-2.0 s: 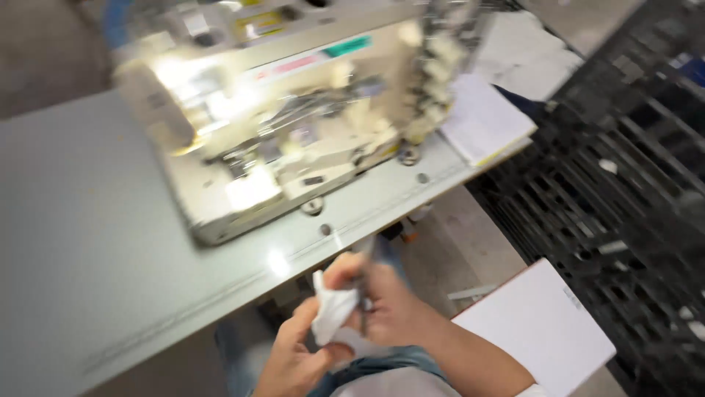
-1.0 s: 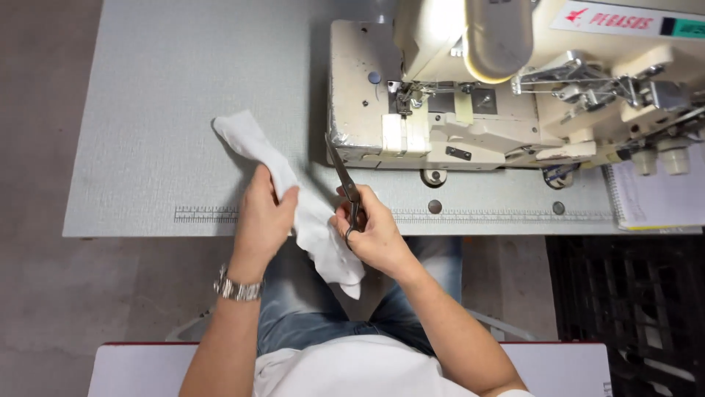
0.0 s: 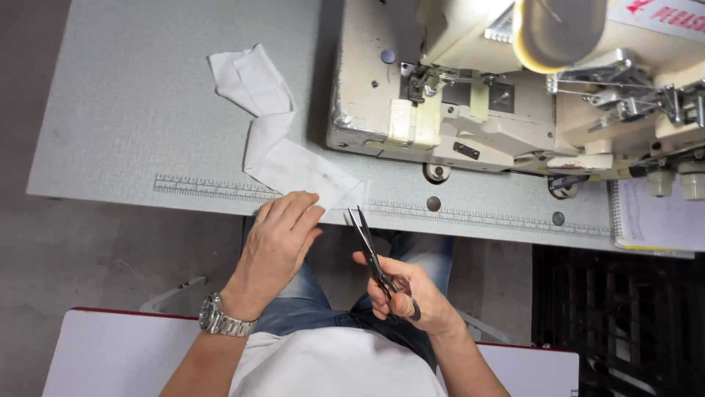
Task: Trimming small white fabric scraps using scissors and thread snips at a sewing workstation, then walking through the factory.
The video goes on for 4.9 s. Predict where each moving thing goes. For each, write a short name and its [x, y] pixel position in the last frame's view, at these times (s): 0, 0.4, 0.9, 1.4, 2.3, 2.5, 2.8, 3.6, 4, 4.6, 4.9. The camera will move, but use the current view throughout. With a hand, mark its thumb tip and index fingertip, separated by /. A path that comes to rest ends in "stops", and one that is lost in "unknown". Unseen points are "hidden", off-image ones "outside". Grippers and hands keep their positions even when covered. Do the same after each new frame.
black metal scissors: [374, 265] [360, 278] [350, 255] [354, 261] [352, 266] [354, 270] [349, 264] [348, 259] [372, 268] [362, 259] [357, 251]
left hand: [315, 228]/[320, 212] [304, 219]/[310, 218] [308, 229]/[312, 231] [309, 226]/[312, 230] [306, 224]/[313, 226] [309, 222]/[313, 225] [310, 224]/[313, 226] [312, 225]/[314, 229] [301, 228]/[305, 231] [328, 217]/[330, 211] [326, 220]/[329, 217]
right hand: [397, 304]/[355, 258] [383, 314]/[338, 270] [362, 295]/[333, 253] [348, 305]/[337, 257] [344, 311]/[334, 263] [364, 314]/[336, 267] [357, 301]/[333, 261] [345, 300]/[331, 257] [395, 299]/[352, 265] [377, 294]/[348, 258] [368, 291]/[343, 254]

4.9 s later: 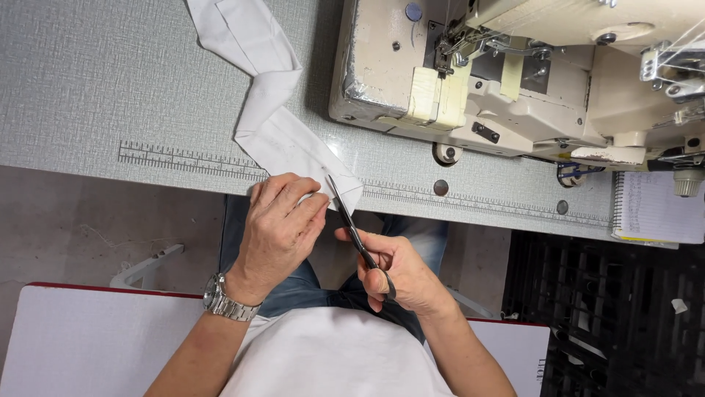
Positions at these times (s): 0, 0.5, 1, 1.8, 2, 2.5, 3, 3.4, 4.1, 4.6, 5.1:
black metal scissors: [357, 237] [359, 244] [376, 251] [349, 262] [341, 252] [337, 247] [338, 252] [331, 263] [333, 261] [376, 271] [333, 189]
left hand: [324, 203]/[328, 200] [322, 205]/[325, 203] [300, 208]/[304, 199] [297, 204]/[305, 204] [306, 210]/[310, 208] [294, 212]/[289, 203] [295, 193]/[302, 205] [289, 198]/[296, 203] [291, 202]/[301, 210] [284, 202]/[287, 197] [311, 216]/[297, 154]
right hand: [369, 284]/[339, 238] [380, 285]/[341, 246] [406, 291]/[356, 249] [367, 308]/[324, 255] [348, 306]/[323, 245] [329, 306]/[325, 239] [341, 314]/[327, 246] [323, 323]/[311, 257] [330, 320]/[315, 248] [352, 307]/[359, 247] [349, 210]/[342, 194]

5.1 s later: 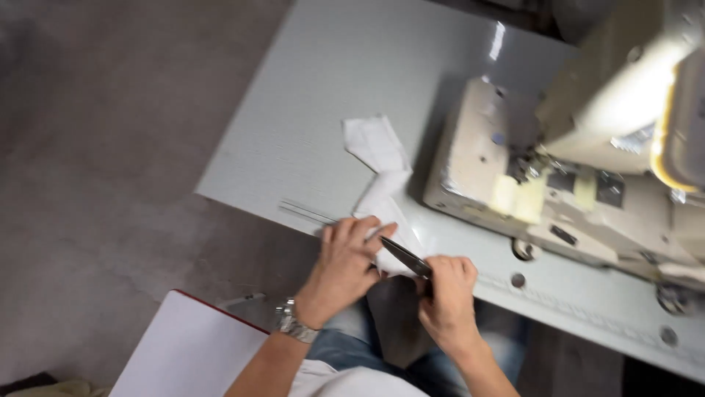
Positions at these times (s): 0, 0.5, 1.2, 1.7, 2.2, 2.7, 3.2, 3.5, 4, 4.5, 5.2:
white fabric strip: [386, 193] [389, 217] [396, 208] stops
black metal scissors: [414, 262] [459, 267] [459, 281] [439, 292] [443, 309] [433, 315] [424, 305] [425, 306] [434, 309] [421, 312] [432, 309]
left hand: [394, 279]/[392, 227] [373, 196]/[389, 207] [422, 256]/[425, 255] [411, 259]/[409, 256] [405, 254]/[405, 254] [408, 269]/[418, 266] [401, 270]/[408, 270] [400, 271]/[406, 271] [401, 271]/[406, 270] [401, 275]/[408, 276] [397, 273]/[402, 268]
right hand: [425, 284]/[422, 267] [421, 272]/[434, 271] [421, 285]/[435, 282] [402, 298]/[417, 285] [465, 344]/[417, 300] [432, 346]/[410, 302] [413, 349]/[408, 296] [418, 360]/[412, 301] [432, 355]/[418, 307] [401, 355]/[407, 311] [419, 348]/[415, 304]

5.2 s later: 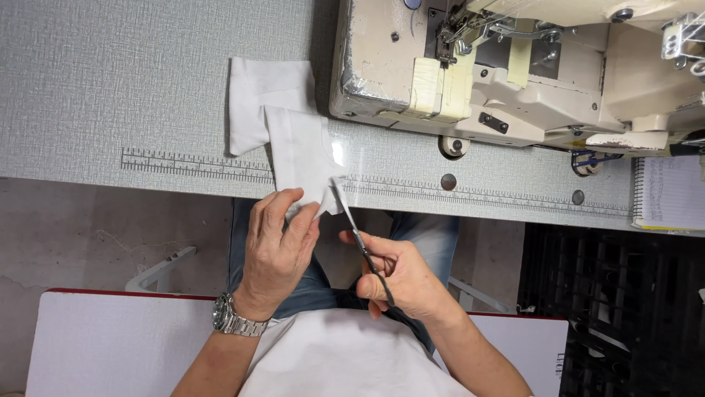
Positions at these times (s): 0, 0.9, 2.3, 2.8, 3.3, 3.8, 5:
white fabric strip: [291, 135] [291, 136] [291, 135] [295, 132] [257, 128] [257, 128] [283, 133]
black metal scissors: [360, 240] [346, 249] [349, 258] [422, 206] [413, 158] [417, 162] [420, 163]
left hand: [312, 212]/[316, 207] [312, 216]/[321, 217] [307, 220]/[319, 227] [310, 197]/[316, 195] [274, 176]/[270, 173] [234, 174]/[232, 155] [283, 215]/[285, 215]
right hand: [353, 289]/[342, 237] [347, 308]/[328, 242] [339, 317]/[325, 254] [417, 272]/[448, 223] [436, 212]/[448, 186] [428, 209]/[454, 193] [590, 148]/[598, 156]

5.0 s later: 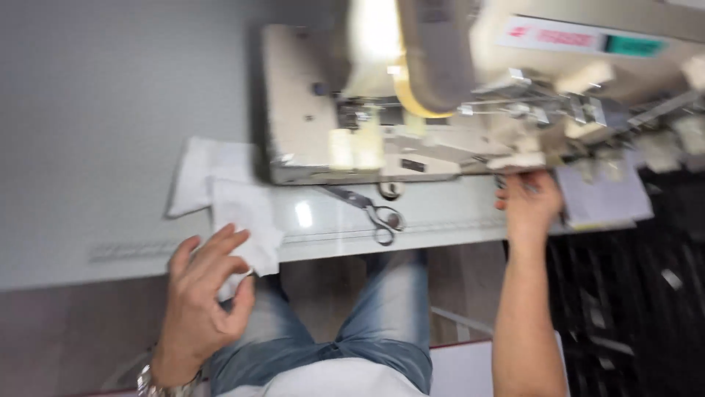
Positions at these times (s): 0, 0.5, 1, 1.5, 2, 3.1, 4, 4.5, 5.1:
white fabric strip: [229, 207] [222, 197] [242, 219] [248, 219] [250, 217] [253, 221] [254, 225] stops
blue thread snips: [520, 184] [557, 217] [330, 274] [298, 285] [290, 276] [292, 281] [292, 276] [283, 281] [281, 270]
left hand: [246, 277]/[247, 276] [243, 246]/[249, 233] [252, 255]/[250, 250] [252, 256]/[251, 251] [255, 253]/[254, 251] [249, 254]/[256, 261] [257, 259]/[262, 268] [250, 263]/[254, 263] [244, 259]/[235, 253]
right hand: [512, 170]/[519, 175] [577, 219]/[594, 222] [343, 290]/[333, 272] [296, 274]/[282, 293] [292, 261]/[272, 289] [291, 263]/[275, 293] [287, 261]/[281, 291] [281, 267]/[275, 296] [281, 265]/[280, 295]

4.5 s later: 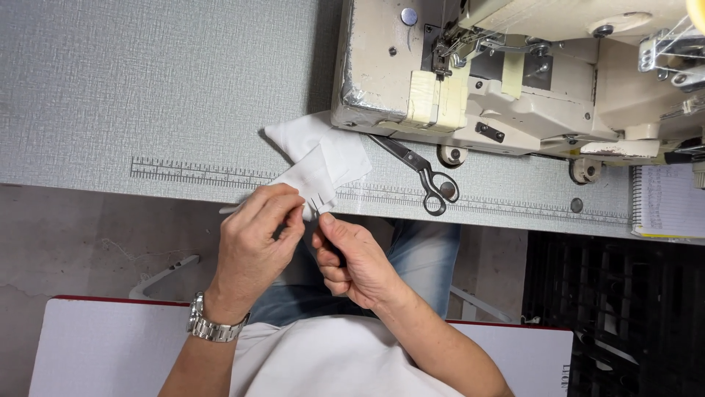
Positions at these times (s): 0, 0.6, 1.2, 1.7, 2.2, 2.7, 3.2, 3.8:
white fabric strip: [312, 165] [310, 167] [318, 167] [314, 180] [316, 178] [318, 167] [282, 130] [295, 133]
blue thread snips: [325, 229] [324, 218] [326, 223] [335, 222] [333, 225] [359, 224] [404, 173] [499, 152]
left hand: [296, 205]/[301, 205] [291, 199]/[284, 191] [298, 188]/[286, 185] [314, 213]/[302, 162] [317, 220]/[312, 162] [308, 194]/[304, 155] [241, 110]/[225, 83] [459, 107]/[464, 75]
right hand: [325, 214]/[314, 243] [325, 213]/[319, 244] [326, 224]/[324, 247] [336, 223]/[335, 246] [334, 224]/[339, 248] [352, 227]/[352, 243] [402, 188]/[386, 182] [491, 156]/[495, 133]

